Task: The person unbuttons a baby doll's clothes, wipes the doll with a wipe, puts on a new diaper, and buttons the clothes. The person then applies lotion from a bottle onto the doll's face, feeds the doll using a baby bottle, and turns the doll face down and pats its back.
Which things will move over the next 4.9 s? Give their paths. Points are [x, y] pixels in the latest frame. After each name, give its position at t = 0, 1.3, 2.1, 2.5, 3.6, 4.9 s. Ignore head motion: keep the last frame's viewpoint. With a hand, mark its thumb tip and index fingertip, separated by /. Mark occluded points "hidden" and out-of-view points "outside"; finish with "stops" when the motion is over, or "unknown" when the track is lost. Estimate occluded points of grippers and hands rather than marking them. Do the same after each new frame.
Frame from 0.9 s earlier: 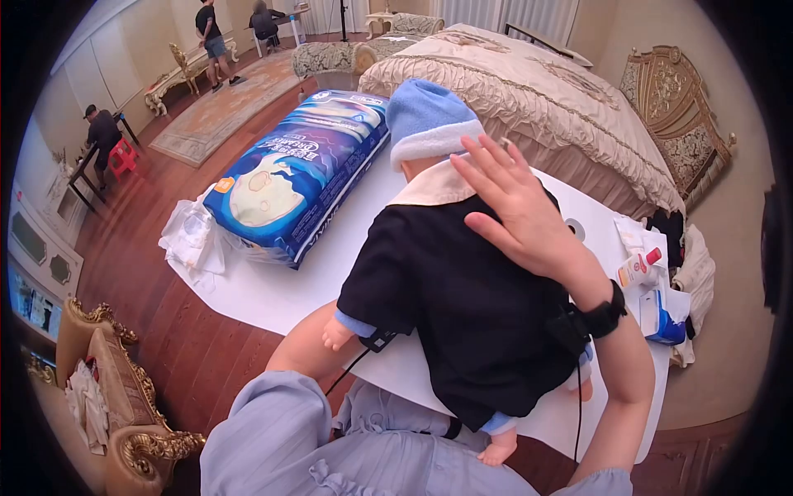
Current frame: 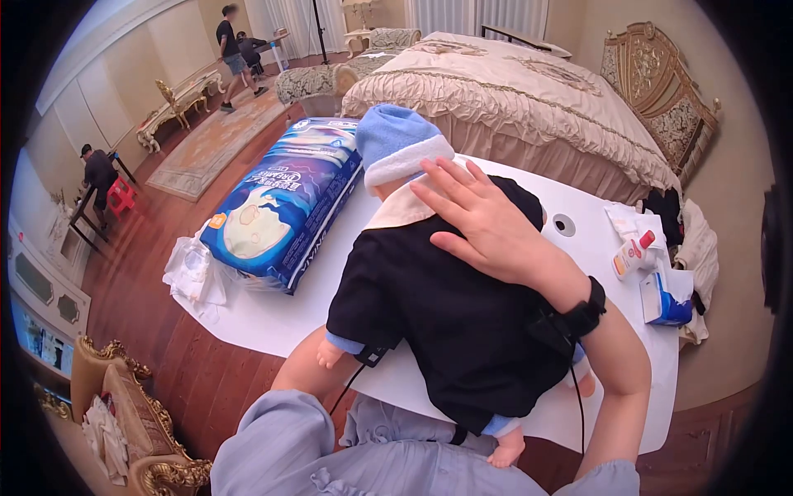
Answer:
left hand: [443, 250]/[456, 224] [439, 258]/[454, 237] [434, 271]/[450, 247] [432, 273]/[450, 248] [445, 272]/[460, 248] [457, 279]/[470, 254]
right hand: [437, 240]/[417, 191] [445, 272]/[421, 221] [457, 295]/[430, 252] [456, 287]/[432, 243] [455, 261]/[430, 217] [443, 262]/[428, 210]

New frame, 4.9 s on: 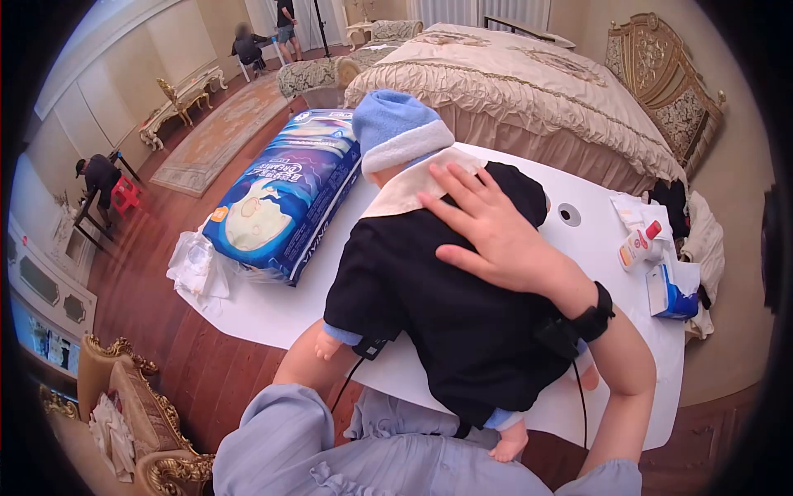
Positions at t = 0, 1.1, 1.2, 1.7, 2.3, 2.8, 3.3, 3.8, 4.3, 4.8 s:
baby doll in black outfit: [446, 279] [448, 251] [439, 207] [549, 292] [536, 282] [512, 283] [512, 282] [515, 314] [535, 335] [515, 283]
right hand: [444, 251]/[429, 198] [474, 193]/[502, 115] [497, 139]/[526, 70] [601, 398]/[583, 333] [560, 212]/[537, 203] [581, 248]/[558, 245] [587, 276]/[568, 271] [594, 280]/[573, 272] [564, 293]/[562, 276] [553, 306]/[552, 280]

